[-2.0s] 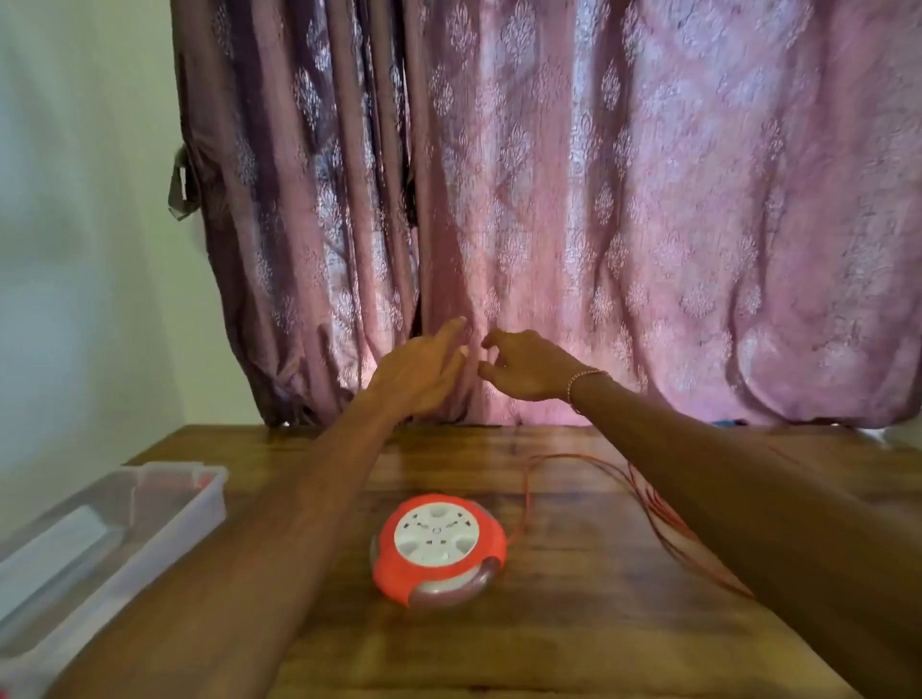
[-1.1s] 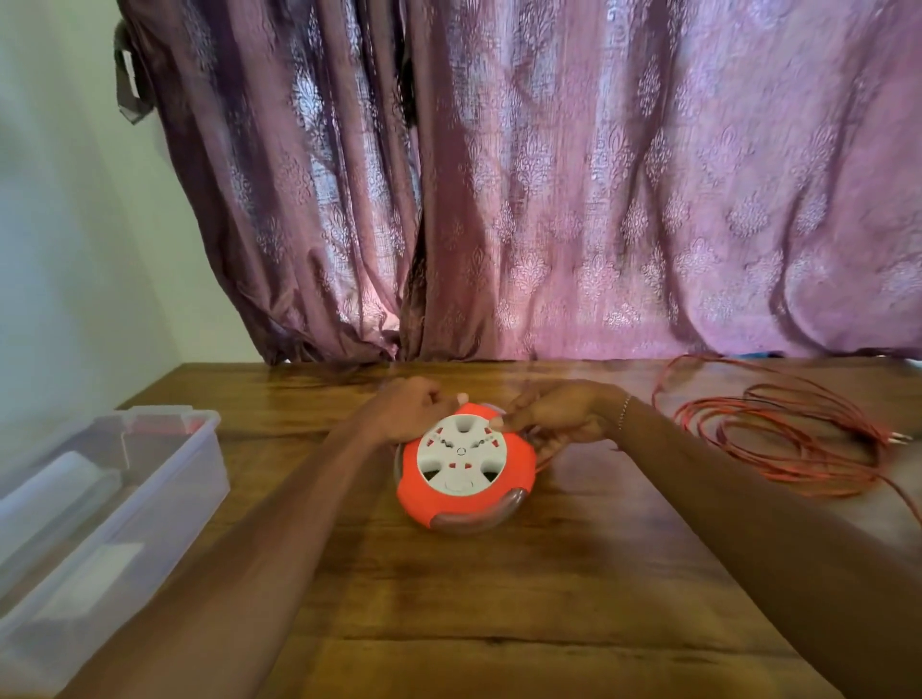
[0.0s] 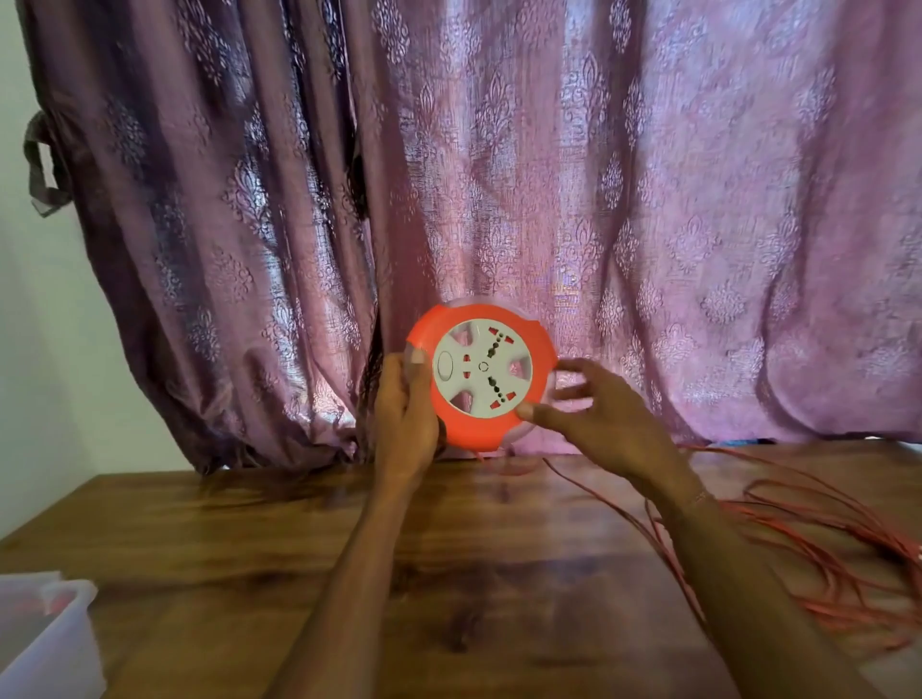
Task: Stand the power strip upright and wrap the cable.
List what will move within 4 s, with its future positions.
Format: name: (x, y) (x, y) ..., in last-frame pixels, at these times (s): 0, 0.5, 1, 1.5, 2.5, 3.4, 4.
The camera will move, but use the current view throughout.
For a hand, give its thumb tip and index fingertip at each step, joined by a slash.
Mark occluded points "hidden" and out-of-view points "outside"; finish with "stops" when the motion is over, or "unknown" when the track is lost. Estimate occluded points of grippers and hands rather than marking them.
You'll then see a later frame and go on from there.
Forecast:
round orange and white power strip reel with cord: (483, 372) (498, 399) (510, 399) (495, 387) (495, 384) (501, 390) (493, 388)
left hand: (417, 352)/(427, 376) (438, 363)/(446, 384) (446, 363)/(453, 381) (428, 361)/(442, 379) (429, 360)/(446, 378) (434, 364)/(447, 385) (425, 360)/(440, 382)
right hand: (524, 405)/(549, 372) (540, 441)/(471, 422) (487, 400)/(515, 355) (542, 434)/(468, 405) (525, 409)/(499, 375) (522, 427)/(473, 376) (546, 407)/(498, 382)

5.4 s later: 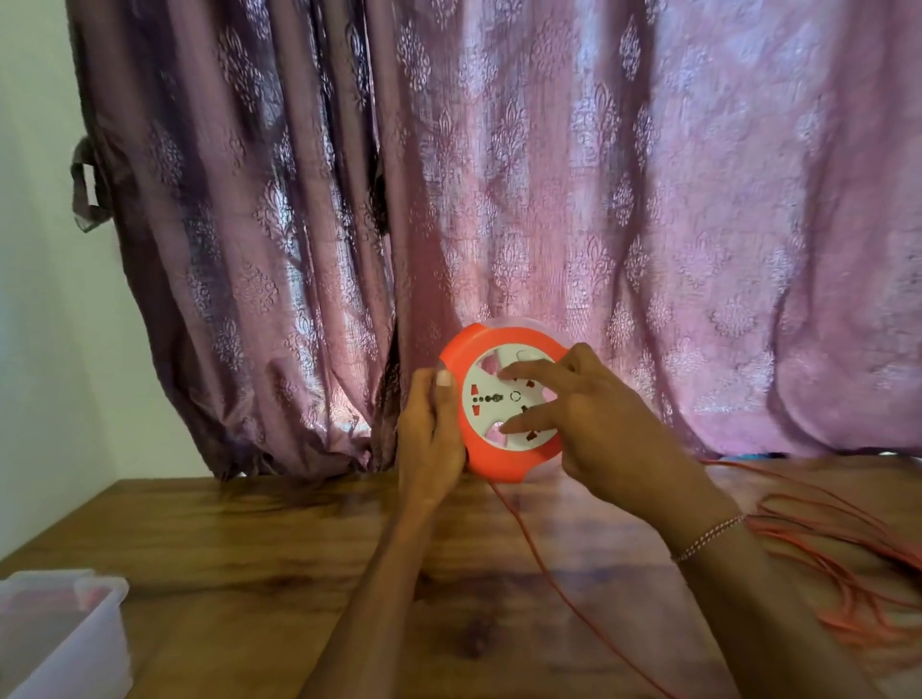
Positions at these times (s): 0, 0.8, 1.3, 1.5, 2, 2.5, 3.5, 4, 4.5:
round orange and white power strip reel with cord: (511, 398) (523, 393) (524, 396) (526, 396) (526, 396) (526, 395) (507, 376) (501, 370) (511, 376)
left hand: (444, 372)/(456, 395) (453, 362)/(464, 379) (455, 359)/(467, 373) (459, 360)/(468, 376) (454, 364)/(465, 386) (452, 363)/(463, 382) (427, 363)/(453, 380) (437, 355)/(455, 351) (438, 353)/(456, 372)
right hand: (566, 445)/(502, 430) (499, 407)/(516, 348) (563, 442)/(494, 418) (544, 433)/(498, 382) (551, 402)/(518, 389) (547, 424)/(494, 385) (548, 374)/(591, 338) (553, 364)/(570, 319) (584, 401)/(516, 390)

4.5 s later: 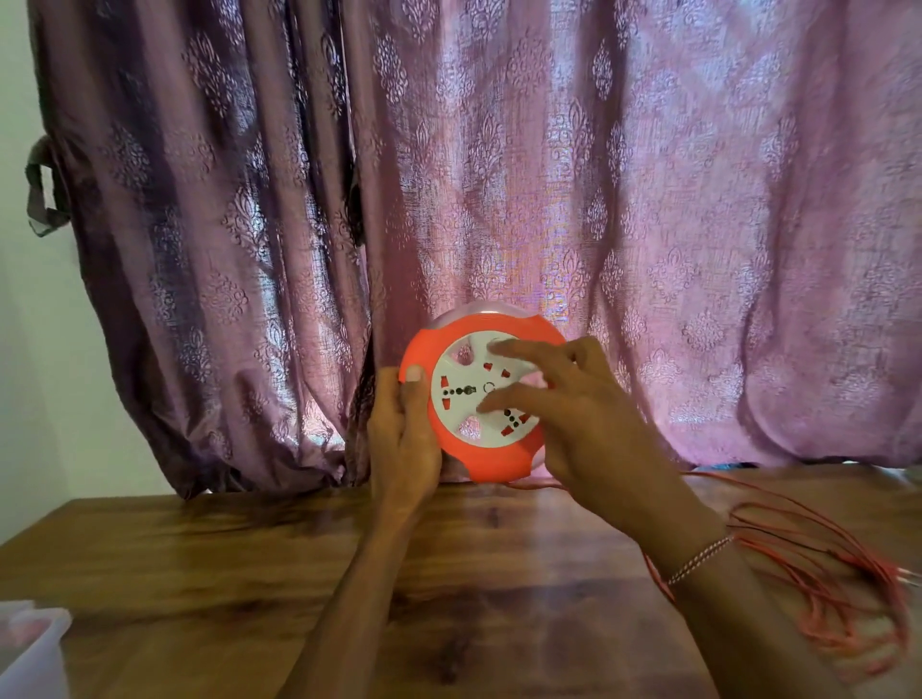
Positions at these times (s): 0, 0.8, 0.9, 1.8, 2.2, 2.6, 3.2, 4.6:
round orange and white power strip reel with cord: (486, 389) (506, 403) stops
left hand: (412, 365)/(431, 385) (436, 369)/(439, 392) (435, 370)/(438, 392) (435, 379)/(443, 395) (428, 376)/(438, 393) stops
right hand: (558, 415)/(491, 403) (485, 414)/(504, 356) (493, 410)/(504, 361) (483, 430)/(494, 361) (533, 421)/(491, 422) (521, 425)/(475, 396) (532, 416)/(491, 409) (517, 430)/(471, 411)

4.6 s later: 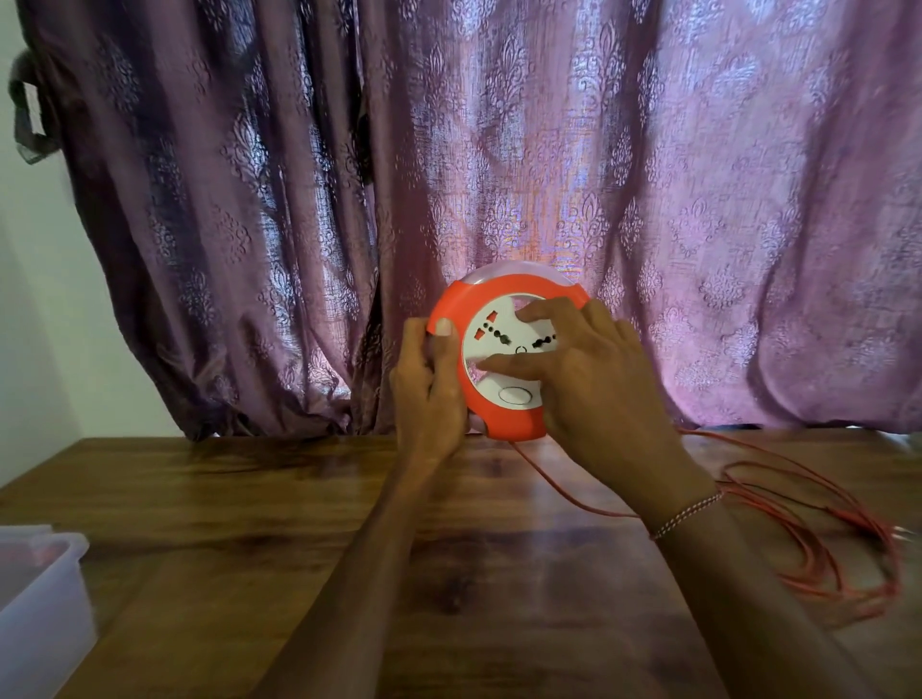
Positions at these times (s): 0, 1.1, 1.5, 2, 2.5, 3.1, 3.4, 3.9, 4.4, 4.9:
right hand: (531, 374)/(483, 355) (534, 375)/(484, 346) (497, 358)/(517, 302) (541, 380)/(478, 364) (500, 355)/(522, 301) (522, 383)/(482, 360) (500, 383)/(509, 309) (542, 380)/(485, 363) (496, 371)/(513, 306) (549, 369)/(484, 359)

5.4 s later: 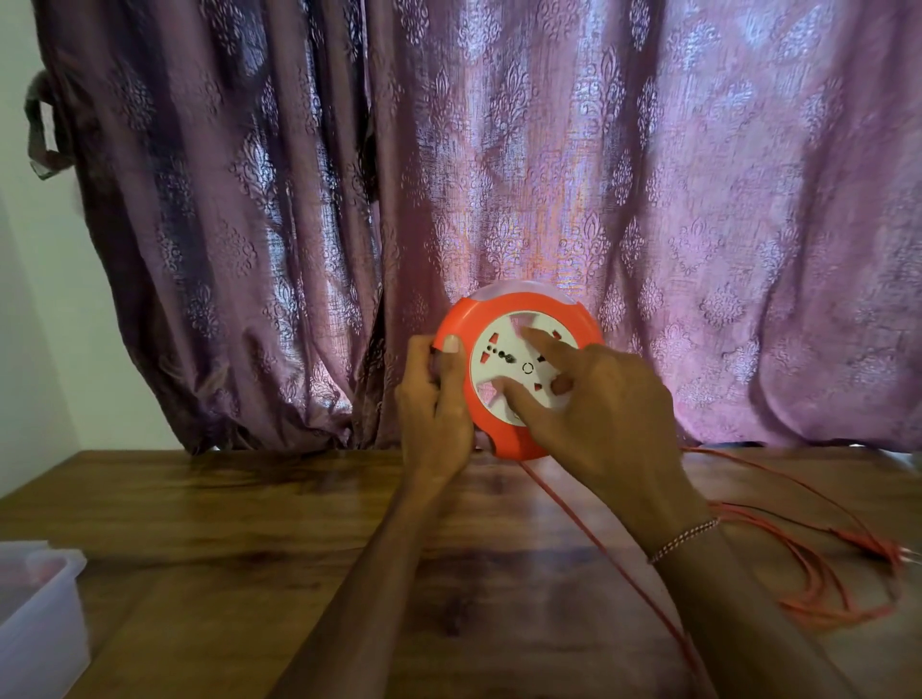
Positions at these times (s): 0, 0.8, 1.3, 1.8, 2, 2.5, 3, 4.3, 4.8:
right hand: (497, 382)/(522, 319) (528, 398)/(493, 345) (543, 372)/(512, 352) (544, 396)/(490, 360) (520, 406)/(505, 332) (555, 374)/(524, 350) (523, 408)/(495, 345) (493, 378)/(524, 323) (526, 411)/(486, 384)

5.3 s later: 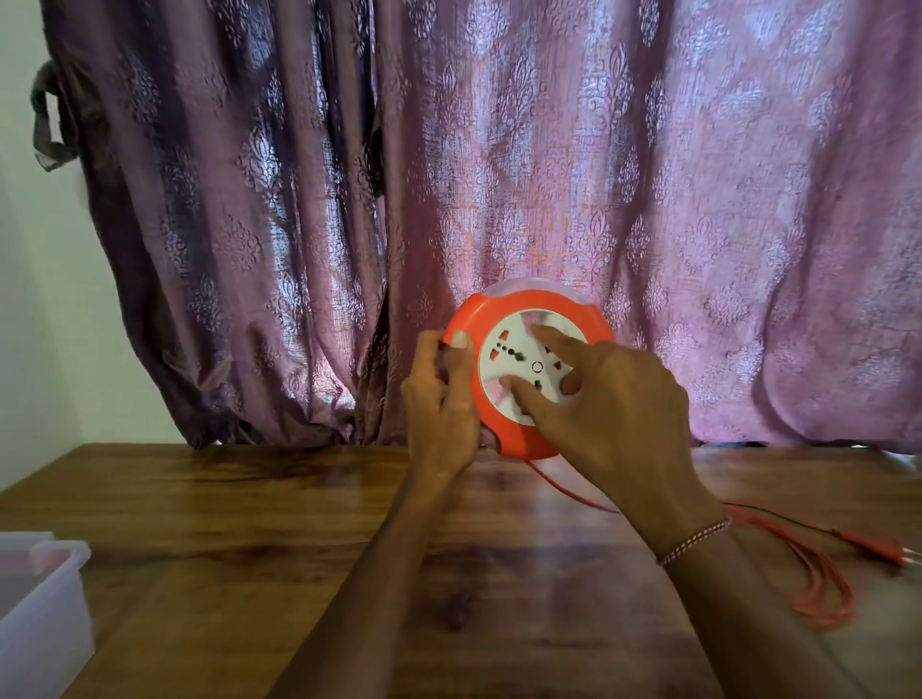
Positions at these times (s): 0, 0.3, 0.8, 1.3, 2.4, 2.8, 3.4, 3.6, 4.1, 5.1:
right hand: (507, 379)/(532, 312) (553, 366)/(524, 346) (523, 402)/(507, 334) (552, 381)/(516, 354) (552, 391)/(504, 388) (525, 399)/(490, 365) (557, 369)/(520, 357) (549, 396)/(492, 378) (507, 371)/(533, 313) (504, 393)/(521, 316)

